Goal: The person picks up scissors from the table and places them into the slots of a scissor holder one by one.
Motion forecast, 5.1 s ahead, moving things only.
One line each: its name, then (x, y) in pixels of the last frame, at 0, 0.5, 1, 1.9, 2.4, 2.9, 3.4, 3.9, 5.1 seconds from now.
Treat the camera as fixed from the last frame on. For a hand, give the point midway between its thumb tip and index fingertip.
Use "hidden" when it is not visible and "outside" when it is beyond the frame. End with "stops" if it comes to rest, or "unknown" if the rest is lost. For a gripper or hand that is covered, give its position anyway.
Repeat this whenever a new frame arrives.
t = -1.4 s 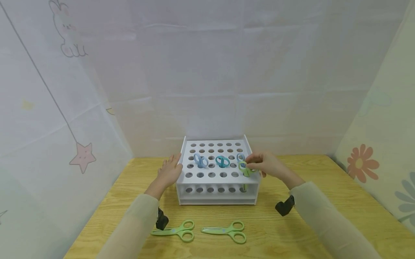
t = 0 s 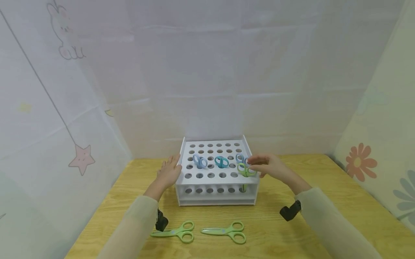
right hand: (253, 165) (257, 168) (253, 181) (247, 197) (244, 204) (242, 212) (239, 220) (238, 224) (241, 226)

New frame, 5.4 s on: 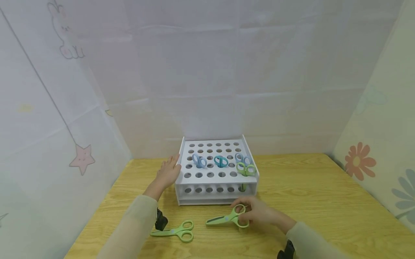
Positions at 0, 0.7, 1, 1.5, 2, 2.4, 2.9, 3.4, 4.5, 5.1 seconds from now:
green scissors: (231, 217) (230, 200) (231, 191) (232, 181) (234, 173) (235, 169) (236, 163) (237, 161) (233, 163) (229, 164)
right hand: (240, 215) (239, 193) (242, 183) (245, 172) (249, 166) (249, 161) (250, 157) (250, 154) (243, 153) (235, 155)

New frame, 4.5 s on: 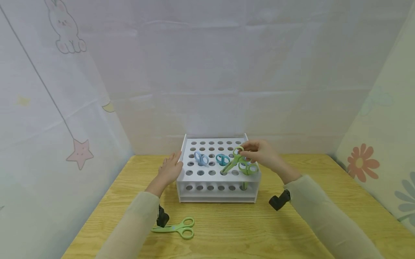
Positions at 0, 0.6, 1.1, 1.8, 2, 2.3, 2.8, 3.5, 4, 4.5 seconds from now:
green scissors: (235, 162) (231, 163) (227, 165) (224, 167) stops
right hand: (244, 152) (237, 154) (231, 158) (227, 161) (226, 162) (226, 163) (226, 164) (227, 164) (228, 161) (226, 160)

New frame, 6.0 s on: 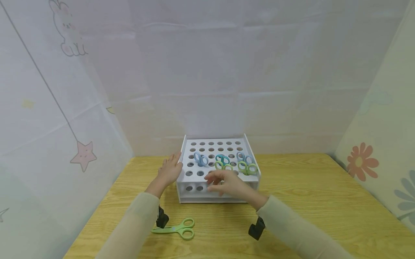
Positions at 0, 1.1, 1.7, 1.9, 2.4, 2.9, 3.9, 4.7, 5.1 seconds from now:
green scissors: (177, 229) (177, 229) (177, 229) (177, 229) (177, 229) (177, 229) (180, 229) (182, 226) (186, 219)
right hand: (210, 186) (200, 203) (196, 213) (194, 216) (191, 222) (191, 225) (194, 226) (194, 221) (197, 213)

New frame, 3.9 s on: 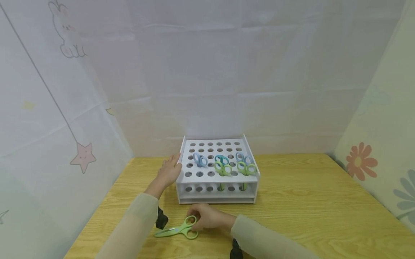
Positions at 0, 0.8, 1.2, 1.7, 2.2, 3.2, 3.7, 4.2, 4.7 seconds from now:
green scissors: (180, 229) (182, 226) (186, 219) (192, 208) (197, 198) (206, 175) (206, 164) (206, 158) (206, 157)
right hand: (194, 226) (194, 222) (197, 214) (203, 201) (208, 190) (219, 167) (220, 155) (218, 149) (217, 147)

